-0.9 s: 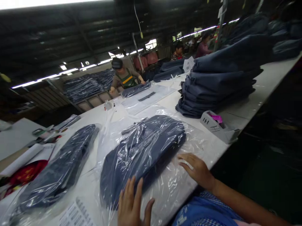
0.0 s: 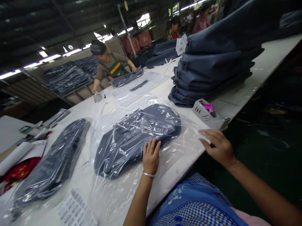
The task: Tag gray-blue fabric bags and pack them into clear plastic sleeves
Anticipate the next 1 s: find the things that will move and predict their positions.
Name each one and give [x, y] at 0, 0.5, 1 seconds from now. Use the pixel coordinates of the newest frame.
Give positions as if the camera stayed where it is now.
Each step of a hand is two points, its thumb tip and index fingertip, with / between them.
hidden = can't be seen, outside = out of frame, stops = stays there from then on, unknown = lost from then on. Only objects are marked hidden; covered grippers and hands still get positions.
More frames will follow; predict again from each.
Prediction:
left hand: [156, 151]/[161, 143] [156, 178]/[156, 171] [152, 167]/[152, 155]
right hand: [201, 141]/[197, 134] [182, 155]/[176, 155] [182, 172]/[175, 168]

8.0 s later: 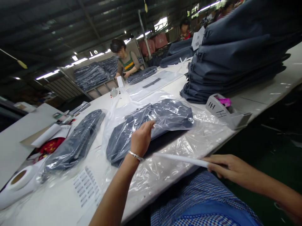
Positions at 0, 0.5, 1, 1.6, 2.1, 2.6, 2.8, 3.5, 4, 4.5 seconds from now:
white foam strip: [193, 162] [172, 153] [154, 151] [145, 149] hidden hidden hidden hidden hidden hidden
left hand: [152, 127]/[154, 124] [146, 145]/[149, 124] [144, 139]/[148, 124] [146, 139]/[149, 124] [145, 140]/[148, 131] [150, 155]/[154, 141] [151, 158]/[155, 143] [136, 155]/[136, 142] [132, 164]/[139, 151] [130, 156]/[127, 143]
right hand: [207, 165]/[198, 164] [156, 161]/[151, 155] [142, 159]/[139, 153] [151, 147]/[148, 146] [153, 139]/[153, 140] [161, 152]/[155, 148] [164, 166]/[159, 166] [167, 143]/[161, 130] [172, 136]/[167, 127] [172, 141]/[164, 129]

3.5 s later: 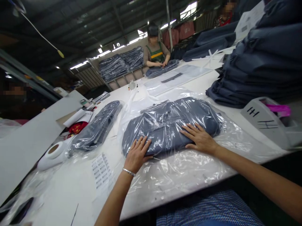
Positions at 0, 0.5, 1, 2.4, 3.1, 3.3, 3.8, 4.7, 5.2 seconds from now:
gray-blue fabric bag: [170, 127] [167, 128] [168, 126] [173, 127] [178, 127] [177, 127] [176, 126] [164, 130] [164, 132]
clear plastic sleeve: [174, 141] [170, 141] [173, 141] [178, 142] [181, 139] [180, 139] [179, 137] [168, 143] [169, 146]
left hand: [151, 153]/[152, 140] [145, 160]/[154, 149] [144, 152]/[143, 139] [145, 171]/[143, 150] [118, 176]/[107, 166] [121, 184]/[111, 177] [106, 209]/[104, 202] [149, 160]/[148, 148] [146, 164]/[148, 154]
right hand: [186, 147]/[181, 131] [193, 141]/[188, 129] [191, 146]/[184, 131] [175, 184]/[173, 187] [148, 155]/[143, 143] [148, 156]/[142, 143] [148, 156]/[143, 143] [161, 157]/[156, 143] [231, 168]/[223, 155]

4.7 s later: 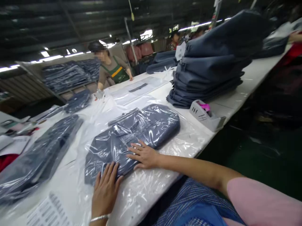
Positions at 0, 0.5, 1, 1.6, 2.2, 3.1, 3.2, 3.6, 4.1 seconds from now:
gray-blue fabric bag: [133, 139] [134, 141] [136, 138] [135, 139] [135, 140] [137, 136] [138, 137] [142, 135] [143, 133]
clear plastic sleeve: [139, 151] [140, 154] [142, 151] [141, 150] [140, 151] [138, 139] [139, 139] [142, 138] [144, 134]
left hand: [121, 177]/[117, 163] [117, 183]/[118, 169] [117, 183]/[119, 169] [116, 184]/[119, 169] [116, 184]/[119, 169] [112, 187]/[119, 171] [114, 188]/[118, 173] [108, 207]/[112, 198] [93, 173]/[97, 172]
right hand: [133, 169]/[126, 155] [188, 156]/[182, 148] [175, 164]/[169, 165] [175, 183]/[164, 170] [173, 170]/[168, 172] [147, 136]/[148, 137] stops

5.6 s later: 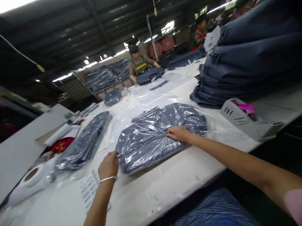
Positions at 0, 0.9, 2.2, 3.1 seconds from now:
gray-blue fabric bag: [158, 135] [150, 139] [149, 139] [148, 140]
clear plastic sleeve: [159, 136] [150, 140] [149, 139] [148, 140]
left hand: [118, 156]/[118, 155] [136, 165]/[141, 159] [133, 166]/[140, 160] [133, 166]/[141, 158]
right hand: [167, 135]/[170, 135] [195, 136]/[192, 126] [196, 114]/[207, 117] [203, 118]/[199, 113]

